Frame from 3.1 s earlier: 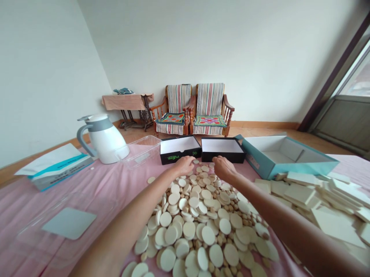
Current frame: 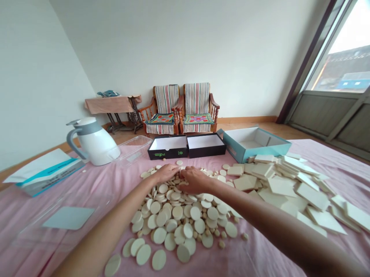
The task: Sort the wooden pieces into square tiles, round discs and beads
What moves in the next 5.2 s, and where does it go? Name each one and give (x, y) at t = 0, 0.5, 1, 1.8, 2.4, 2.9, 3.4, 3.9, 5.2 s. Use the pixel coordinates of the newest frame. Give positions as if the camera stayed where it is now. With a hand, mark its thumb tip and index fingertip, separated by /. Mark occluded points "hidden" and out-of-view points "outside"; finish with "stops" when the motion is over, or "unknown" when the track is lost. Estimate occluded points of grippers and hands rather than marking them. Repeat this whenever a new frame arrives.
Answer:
heap of wooden discs and beads: (180, 209) (183, 208) (180, 204) (183, 199) (185, 211) stops
left hand: (183, 169)/(180, 176) (181, 179)/(179, 183) (233, 271)/(233, 246) (200, 207)/(203, 202) (203, 213)/(208, 204) (200, 213)/(199, 200) (192, 206)/(193, 197) (191, 205)/(193, 197) (196, 210)/(198, 204)
right hand: (180, 188)/(181, 180) (230, 175)/(227, 167) (257, 164)/(256, 153) (242, 188)/(235, 178) (280, 161)/(282, 153) (225, 199)/(218, 186) (228, 204)/(222, 203) (229, 198)/(226, 200) (225, 208)/(217, 205)

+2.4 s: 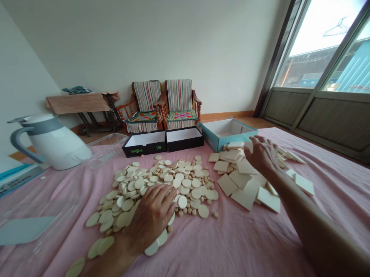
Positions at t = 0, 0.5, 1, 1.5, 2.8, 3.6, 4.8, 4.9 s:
left hand: (174, 201)/(180, 192) (170, 201)/(170, 189) (164, 196)/(166, 188) (163, 196)/(166, 188) (168, 199)/(170, 194) unknown
right hand: (245, 145)/(247, 139) (198, 186)/(193, 174) (200, 190)/(195, 190) (201, 184)/(199, 187) (197, 194)/(190, 192) (200, 183)/(193, 180) (201, 179)/(195, 177) (199, 174)/(195, 171)

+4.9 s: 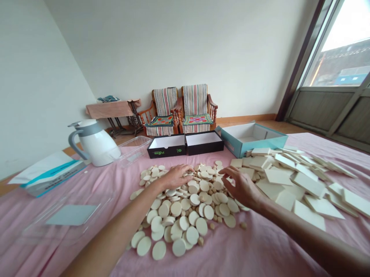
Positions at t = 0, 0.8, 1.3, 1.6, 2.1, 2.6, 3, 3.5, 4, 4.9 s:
large teal box: (252, 138) (252, 138) (252, 138) (252, 138) (252, 138) (252, 138) (252, 138) (252, 138) (248, 138) (244, 139)
left hand: (193, 177)/(195, 173) (193, 198)/(194, 189) (185, 199)/(190, 187) stops
right hand: (223, 178)/(218, 175) (221, 182)/(216, 186) (220, 164)/(213, 162) (227, 163)/(222, 163) (218, 164)/(212, 166) (221, 159)/(216, 159) (216, 164)/(212, 165) (222, 150)/(219, 146) (233, 143)/(235, 146) (204, 165)/(202, 165)

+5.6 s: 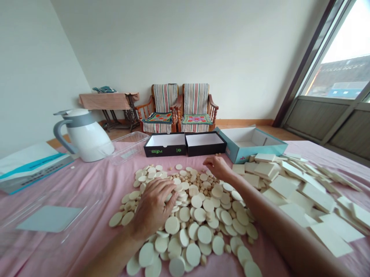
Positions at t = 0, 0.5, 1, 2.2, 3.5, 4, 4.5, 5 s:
right hand: (209, 165)/(204, 165) (213, 161)/(208, 161) (221, 181)/(217, 182) (218, 175)/(213, 171) (221, 172)/(216, 172) (217, 176)/(214, 175) (229, 171)/(221, 171) unknown

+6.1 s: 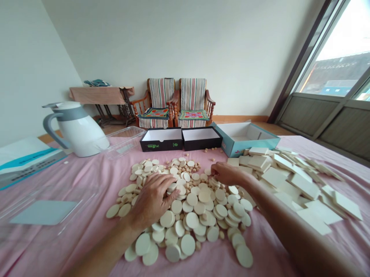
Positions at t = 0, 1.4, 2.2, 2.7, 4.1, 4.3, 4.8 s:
heap of wooden discs and beads: (180, 203) (181, 206) (180, 204) (180, 203) (164, 212) (159, 213) (162, 213)
left hand: (178, 191)/(178, 181) (191, 197)/(191, 185) (251, 212)/(237, 192) (249, 209)/(243, 199) (192, 183)/(192, 185) (180, 177)/(180, 180) (179, 197)/(181, 190)
right hand: (219, 176)/(213, 177) (258, 204)/(237, 188) (259, 192)/(246, 177) (263, 206)/(253, 190) (191, 213)/(191, 180) (176, 204)/(177, 176) (180, 179)/(179, 166)

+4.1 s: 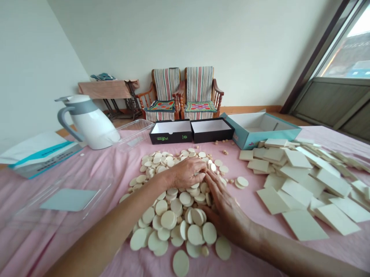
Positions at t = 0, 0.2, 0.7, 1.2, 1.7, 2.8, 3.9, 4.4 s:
heap of wooden discs and beads: (178, 203) (173, 203) (178, 205) (176, 194) stops
left hand: (205, 175)/(205, 177) (192, 169)/(192, 172) (194, 189)/(196, 183) (224, 241)/(225, 239) (184, 184)/(190, 184) (171, 178)/(173, 168) stops
right hand: (205, 204)/(204, 172) (189, 195)/(189, 168) (193, 171)/(191, 158) (228, 167)/(225, 162) (231, 182)/(224, 171) (225, 152)/(215, 146) (224, 149)/(219, 143) (214, 159)/(209, 160)

